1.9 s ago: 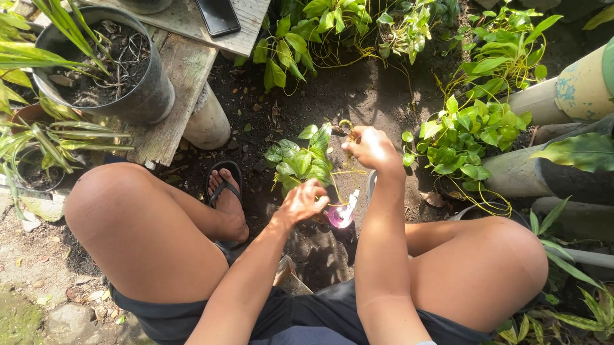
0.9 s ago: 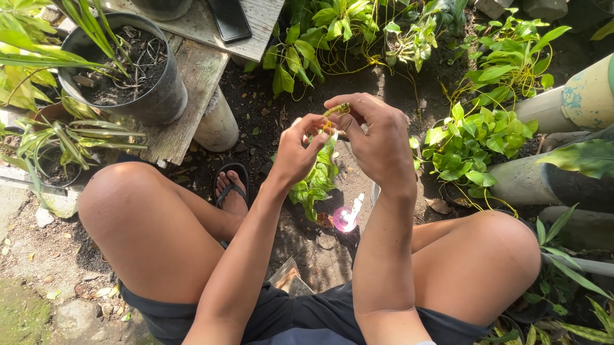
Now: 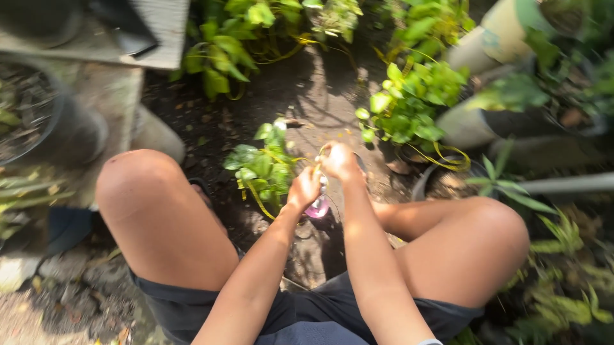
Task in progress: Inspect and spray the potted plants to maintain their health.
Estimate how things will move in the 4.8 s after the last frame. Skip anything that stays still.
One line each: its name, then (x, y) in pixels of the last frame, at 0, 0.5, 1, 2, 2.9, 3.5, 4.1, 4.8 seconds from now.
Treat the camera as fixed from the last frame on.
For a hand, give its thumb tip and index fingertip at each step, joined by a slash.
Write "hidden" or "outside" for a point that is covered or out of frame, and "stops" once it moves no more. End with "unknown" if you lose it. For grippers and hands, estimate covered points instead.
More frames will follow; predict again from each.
pink spray bottle with white trigger: (318, 205) (332, 196) (402, 174) (368, 135) (344, 138) (405, 199) (407, 191) hidden
larger dark-leaved potted plant with yellow hanger: (263, 171) (265, 167) (290, 159) (271, 167) (265, 170) (288, 178) (289, 167) (258, 190)
left hand: (317, 172)/(317, 174) (322, 175)/(325, 180) (392, 174)/(392, 179) (343, 140)/(340, 147) (324, 149)/(321, 151) (380, 208)/(375, 206) (370, 173)/(370, 178) (289, 119)/(302, 122)
right hand: (320, 160)/(323, 152) (328, 177)/(327, 177) (396, 168)/(402, 168) (364, 128)/(365, 125) (365, 135)/(371, 130) (409, 194)/(417, 194) (411, 188)/(420, 183) (303, 124)/(297, 111)

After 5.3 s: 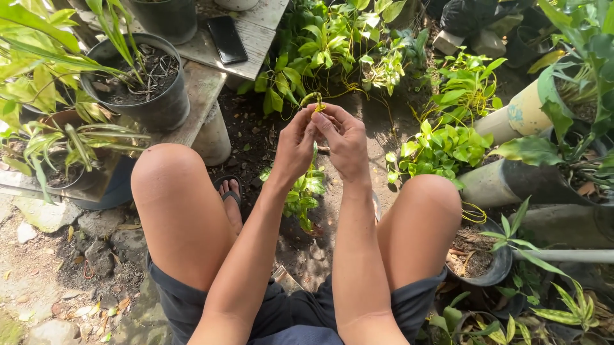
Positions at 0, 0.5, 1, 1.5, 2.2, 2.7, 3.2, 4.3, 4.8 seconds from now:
larger dark-leaved potted plant with yellow hanger: (300, 192) (322, 192) (368, 163) (370, 118) outside hidden hidden hidden hidden
left hand: (318, 116)/(326, 106) (381, 86)/(381, 85) (388, 94)/(389, 120) (393, 74)/(391, 98) outside/(441, 7) unknown
right hand: (311, 117)/(310, 108) (382, 49)/(383, 47) (484, 22)/(474, 21) (431, 38)/(432, 30) outside unknown

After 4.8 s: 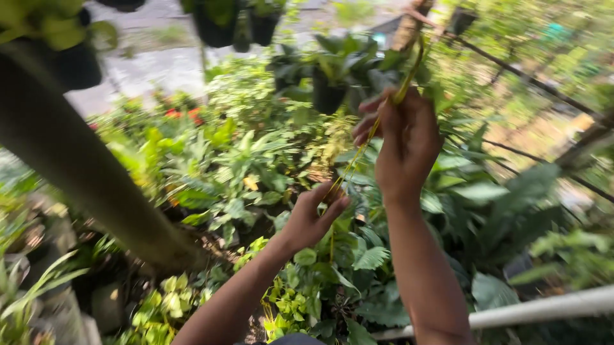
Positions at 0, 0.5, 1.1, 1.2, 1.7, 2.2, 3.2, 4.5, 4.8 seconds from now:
larger dark-leaved potted plant with yellow hanger: (331, 264) (402, 210) (404, 191) (402, 191) (392, 195) (397, 198) (403, 192) stops
left hand: (349, 198)/(340, 207) (502, 99)/(499, 81) (479, 103)/(482, 99) (477, 104)/(478, 102) (435, 110)/(441, 97) (425, 119)/(433, 113) (429, 117)/(438, 106) (419, 126)/(423, 125) (411, 147)/(409, 131)
right hand: (390, 103)/(386, 98) outside outside outside (509, 31)/(509, 33) (487, 71)/(486, 80) (466, 100)/(469, 102) (456, 120)/(445, 137) (455, 143)/(461, 143)

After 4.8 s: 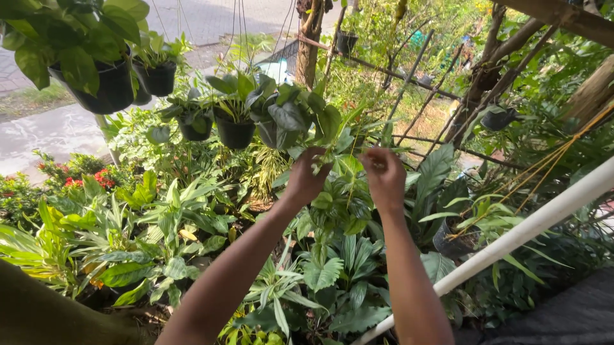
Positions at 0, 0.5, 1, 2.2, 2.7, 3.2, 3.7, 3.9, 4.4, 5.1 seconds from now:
left hand: (329, 164)/(324, 150) (323, 222)/(313, 225) (318, 230)/(317, 232) (310, 234)/(310, 234) (251, 269)/(254, 265) outside outside outside outside outside
right hand: (361, 153)/(367, 152) (344, 230)/(354, 223) (340, 238)/(337, 240) (321, 249)/(330, 242) (258, 284)/(259, 280) outside outside outside outside outside

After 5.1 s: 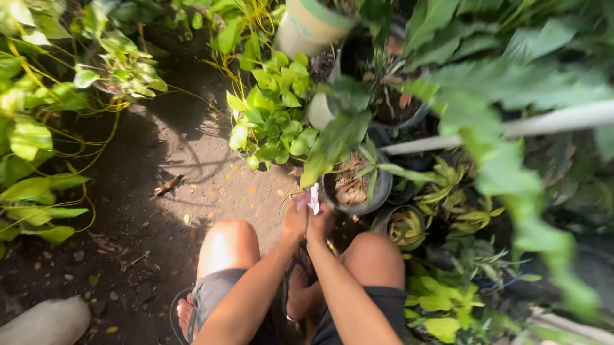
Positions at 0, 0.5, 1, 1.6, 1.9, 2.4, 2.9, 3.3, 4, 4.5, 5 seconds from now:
pink spray bottle with white trigger: (309, 199) (291, 209) (284, 191) (261, 209) (223, 232) (143, 295) (99, 342) outside outside outside (126, 333)
small light-green potted plant with yellow hanger: (281, 142) (281, 142) (281, 142) (274, 164) (255, 188) (192, 248) (168, 262) (166, 258) (164, 261) (177, 266) (156, 289)
left hand: (307, 200)/(310, 198) (300, 208)/(292, 206) (295, 194)/(290, 189) (266, 200)/(259, 193) (214, 232)/(207, 222) (123, 305)/(120, 291) outside outside outside outside outside/(101, 337)
right hand: (305, 210)/(302, 208) (295, 208)/(294, 206) (321, 183)/(323, 170) (305, 171)/(314, 185) (264, 193)/(277, 203) (168, 254)/(181, 251) (109, 274)/(118, 273) (108, 290)/(116, 281) (174, 290)/(182, 277) (141, 322)/(146, 316) outside

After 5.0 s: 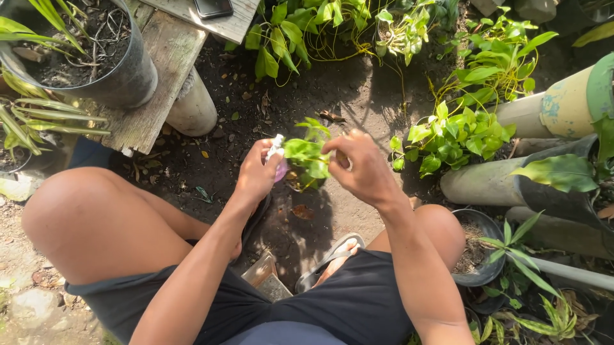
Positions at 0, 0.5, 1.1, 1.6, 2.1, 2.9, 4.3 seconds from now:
pink spray bottle with white trigger: (278, 163) (294, 203) (279, 169) (317, 186) (303, 242) (323, 223) (304, 231)
small light-green potted plant with yellow hanger: (307, 161) (282, 155) (308, 153) (302, 152) (302, 152) (316, 148) (319, 148)
left hand: (283, 154)/(276, 145) (302, 190)/(297, 186) (277, 148)/(271, 145) (307, 159)/(310, 159) (278, 171)/(282, 169) (314, 178)/(311, 170) (298, 134)/(297, 125)
right hand: (331, 160)/(318, 154) (324, 136)/(323, 130) (381, 125)/(377, 114) (301, 203)/(323, 159) (310, 226)/(329, 210) (332, 204)/(347, 193) (306, 213)/(313, 197)

